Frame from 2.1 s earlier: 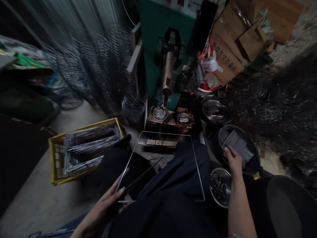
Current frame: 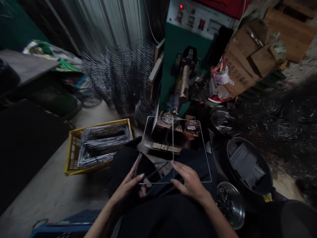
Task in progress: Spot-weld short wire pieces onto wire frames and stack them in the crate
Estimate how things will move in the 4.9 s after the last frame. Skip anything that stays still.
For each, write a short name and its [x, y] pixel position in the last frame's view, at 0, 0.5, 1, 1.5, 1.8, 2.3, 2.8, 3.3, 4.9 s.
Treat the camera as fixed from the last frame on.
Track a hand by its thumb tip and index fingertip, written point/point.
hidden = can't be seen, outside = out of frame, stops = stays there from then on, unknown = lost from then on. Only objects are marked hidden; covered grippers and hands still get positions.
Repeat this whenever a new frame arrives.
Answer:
rectangular wire frame: [173, 150] [174, 150] [176, 151] [176, 148] [177, 147] [178, 147] [178, 124] [174, 97] hidden
short straight wire rod: [173, 147] [175, 149] [177, 149] [177, 148] [178, 147] [178, 147] [178, 124] [173, 96] hidden
left hand: [145, 174]/[140, 159] [143, 177]/[139, 161] [146, 178]/[141, 161] [147, 176]/[140, 157] [148, 175]/[140, 157] [151, 176]/[142, 157] [154, 147]/[147, 133] [156, 112]/[149, 103] unknown
right hand: [172, 181]/[169, 163] [176, 187]/[172, 167] [178, 190]/[173, 170] [178, 186]/[174, 166] [179, 185]/[174, 165] [179, 184]/[176, 164] [178, 153]/[179, 138] [182, 115]/[185, 108] [234, 171]/[232, 170]

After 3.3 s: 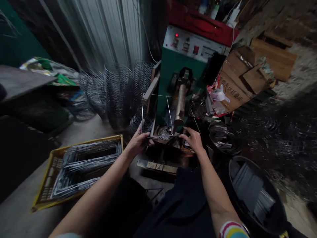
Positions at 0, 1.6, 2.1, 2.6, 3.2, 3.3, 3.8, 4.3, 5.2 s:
rectangular wire frame: [171, 116] hidden hidden [173, 160] [169, 159] [169, 159] [172, 151] [169, 145] [169, 139]
short straight wire rod: [170, 116] hidden hidden hidden [170, 159] [170, 159] [173, 152] [170, 145] [169, 139]
small metal wire piece: hidden hidden hidden hidden [222, 203] [223, 209] [180, 155] [172, 145] [173, 138]
right hand: [180, 135]/[182, 128] [242, 204]/[239, 201] [239, 232]/[237, 231] [242, 233]/[243, 233] [226, 206]/[225, 206] [226, 210]/[226, 212] [183, 155]/[182, 159] [173, 146]/[173, 149] [173, 139]/[174, 141]

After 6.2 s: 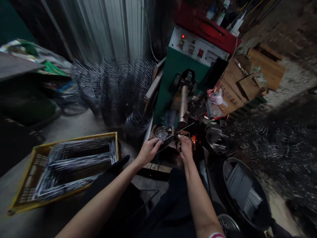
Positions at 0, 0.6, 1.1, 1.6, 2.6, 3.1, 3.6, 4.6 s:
rectangular wire frame: [174, 137] [142, 147] [29, 161] [73, 166] hidden hidden hidden hidden
rectangular wire frame: hidden hidden hidden hidden hidden hidden [170, 202] [165, 188]
short straight wire rod: hidden hidden hidden hidden hidden hidden [244, 191] [216, 181]
left hand: [162, 141]/[163, 145] [129, 155]/[128, 157] [15, 173]/[30, 174] [61, 197]/[59, 198] unknown
right hand: [179, 134]/[179, 139] [158, 195]/[159, 198] [157, 198]/[158, 201] [160, 193]/[160, 194] [233, 186]/[235, 188] unknown

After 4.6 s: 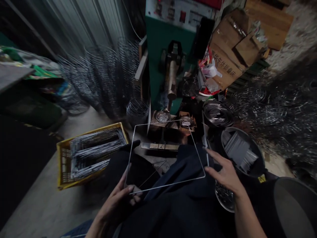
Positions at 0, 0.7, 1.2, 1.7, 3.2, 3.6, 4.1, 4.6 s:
rectangular wire frame: [166, 153] [163, 154] [164, 153] [167, 154] [170, 144] [171, 142] [172, 142] [166, 104]
short straight wire rod: [206, 140] [185, 146] [174, 147] [180, 152] [172, 143] [173, 142] [173, 142] [166, 103]
left hand: [136, 187]/[132, 167] [135, 186]/[131, 166] [136, 185]/[130, 167] [139, 184]/[134, 166] [142, 179]/[137, 159] [145, 178]/[136, 158] [146, 180]/[142, 159] [147, 125]/[141, 112]
right hand: [206, 167]/[205, 149] [187, 175]/[182, 158] [177, 179]/[172, 161] [176, 171]/[175, 156] [177, 181]/[170, 161] [178, 180]/[171, 160] [179, 179]/[172, 161] [172, 126]/[174, 113]

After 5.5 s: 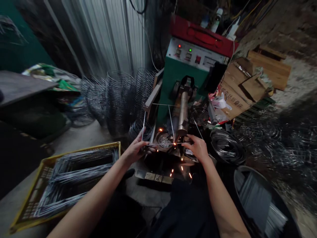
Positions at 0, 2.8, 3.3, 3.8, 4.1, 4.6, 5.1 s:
rectangular wire frame: [171, 124] hidden hidden [175, 170] [173, 169] [177, 163] [172, 156]
short straight wire rod: [171, 124] hidden hidden [178, 171] [175, 169] [178, 164] [172, 156]
small metal wire piece: hidden hidden hidden [251, 225] [229, 214] [186, 162] [175, 155]
right hand: [183, 143]/[186, 135] outside outside [253, 225]/[248, 222] [232, 214]/[229, 217] [190, 162]/[188, 163] [178, 153]/[178, 155]

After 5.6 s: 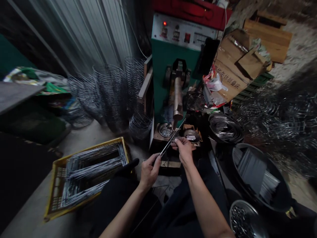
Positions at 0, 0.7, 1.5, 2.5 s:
small metal wire piece: [174, 139] [174, 139] [173, 133] [176, 131]
left hand: [160, 157]/[163, 155] [161, 155]/[164, 153] [161, 151]/[164, 148] [162, 141]/[165, 141]
right hand: [175, 139]/[176, 140] [175, 137]/[176, 137] [174, 133]/[176, 133] [178, 130]/[179, 131]

